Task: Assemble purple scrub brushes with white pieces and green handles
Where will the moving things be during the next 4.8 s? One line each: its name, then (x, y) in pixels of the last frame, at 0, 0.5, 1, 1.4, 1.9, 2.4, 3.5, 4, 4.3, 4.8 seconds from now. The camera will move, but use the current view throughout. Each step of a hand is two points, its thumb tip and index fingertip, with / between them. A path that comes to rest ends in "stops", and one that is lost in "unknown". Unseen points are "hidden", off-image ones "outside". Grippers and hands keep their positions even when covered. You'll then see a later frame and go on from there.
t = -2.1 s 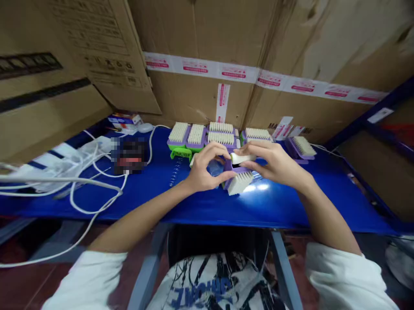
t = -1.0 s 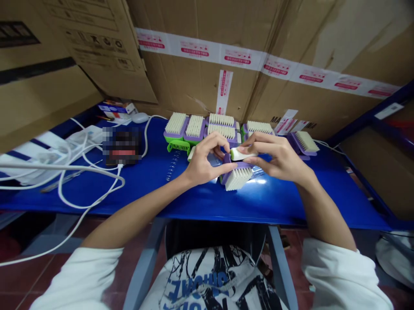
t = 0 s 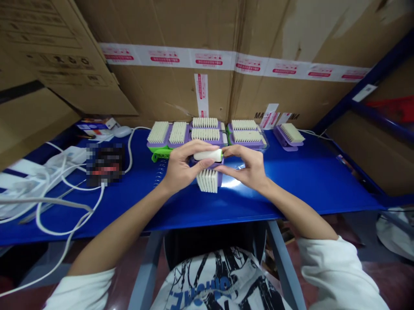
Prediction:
purple scrub brush: (208, 177) (216, 178) (217, 179) (216, 175) (216, 173) (206, 173) (288, 129) (276, 135) (273, 139) (274, 138)
white roller piece: (208, 156) (210, 155) (216, 152) (218, 149) (220, 147) (218, 149) hidden hidden hidden hidden
clear plastic cover: (241, 172) (241, 172) (241, 172) (241, 172) (230, 143) (213, 149) hidden hidden hidden hidden
left hand: (216, 160)/(219, 150) (216, 156)/(220, 151) (218, 165)/(218, 155) (212, 158)/(211, 142) (215, 165)/(202, 127) (215, 167)/(211, 135) (153, 133)/(146, 124) (163, 138)/(156, 128) (163, 138)/(156, 127) (176, 139)/(170, 125)
right hand: (214, 171)/(222, 160) (214, 169)/(223, 157) (220, 164)/(229, 142) (240, 166)/(238, 157) (229, 149)/(221, 130) (214, 158)/(205, 138) (282, 138)/(297, 123) (266, 145)/(286, 132) (262, 148)/(283, 133) (287, 139)/(303, 130)

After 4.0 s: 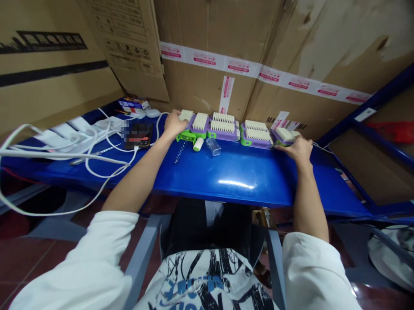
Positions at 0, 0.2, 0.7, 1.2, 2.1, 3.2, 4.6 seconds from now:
purple scrub brush: (296, 136) (296, 136) (297, 140) (318, 127) (251, 135) (247, 138) (230, 123)
green plastic handle: (187, 136) (187, 136) (187, 136) (187, 136) (207, 122) (278, 135) (282, 136)
metal coil spring: (180, 152) (180, 152) (180, 152) (187, 151) (202, 149) (259, 131) (262, 133)
left hand: (186, 124)/(182, 115) (185, 124)/(182, 114) (199, 125)/(196, 113) (220, 150)/(222, 145) (208, 120)/(205, 115) (233, 159)/(240, 145) (224, 146)/(221, 128)
right hand: (272, 147)/(292, 139) (269, 149)/(289, 139) (292, 145)/(307, 139) (279, 130)/(288, 122) (253, 148)/(258, 128) (274, 147)/(273, 126) (276, 146)/(277, 126)

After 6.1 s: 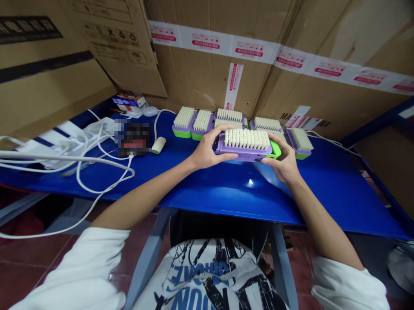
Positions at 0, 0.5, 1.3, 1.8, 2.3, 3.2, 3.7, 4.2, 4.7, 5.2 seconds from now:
purple scrub brush: (245, 145) (245, 147) (254, 147) (251, 153) (248, 161) (247, 155) (242, 162) (232, 165) (231, 165) (228, 166)
white roller piece: (158, 146) (158, 146) (158, 146) (158, 146) (177, 146) (231, 146) (239, 145) (232, 137) (237, 139) (235, 142)
green plastic handle: (275, 150) (273, 155) (273, 159) (270, 162) hidden hidden hidden hidden (258, 145) (256, 145)
left hand: (237, 159)/(235, 130) (238, 161)/(236, 133) (232, 154)/(236, 126) (186, 142)/(165, 131) (193, 123)/(178, 120) (240, 145)/(235, 135) (248, 156)/(240, 138) (240, 156)/(232, 126) (241, 155)/(225, 140) (241, 159)/(223, 141)
right hand: (259, 162)/(264, 135) (253, 165)/(261, 135) (256, 162)/(263, 133) (252, 167)/(260, 143) (245, 175)/(246, 141) (236, 166)/(241, 141) (225, 168)/(251, 135) (229, 142)/(218, 129) (234, 145)/(230, 138) (234, 149)/(229, 143)

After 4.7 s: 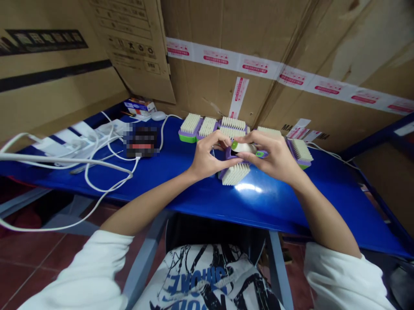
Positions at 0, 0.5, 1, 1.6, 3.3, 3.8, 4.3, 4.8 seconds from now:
purple scrub brush: (234, 171) (232, 172) (232, 173) (232, 163) (233, 162) (233, 162) (235, 162) (232, 145)
white roller piece: (242, 147) (240, 150) (240, 153) (238, 142) (240, 143) (240, 142) (241, 143) (227, 121)
clear plastic cover: (211, 163) (211, 163) (211, 163) (211, 163) (247, 165) (247, 139) (243, 142) (224, 121)
left hand: (245, 163)/(230, 148) (244, 166)/(228, 148) (242, 167)/(227, 150) (236, 155)/(226, 140) (236, 152)/(234, 137) (240, 174)/(233, 132) (240, 174)/(232, 129) (226, 142)/(217, 118)
right hand: (239, 152)/(235, 146) (238, 156)/(233, 150) (238, 156)/(231, 152) (245, 151)/(237, 150) (249, 170)/(238, 162) (244, 146)/(242, 133) (243, 151)/(237, 142) (232, 169)/(247, 128)

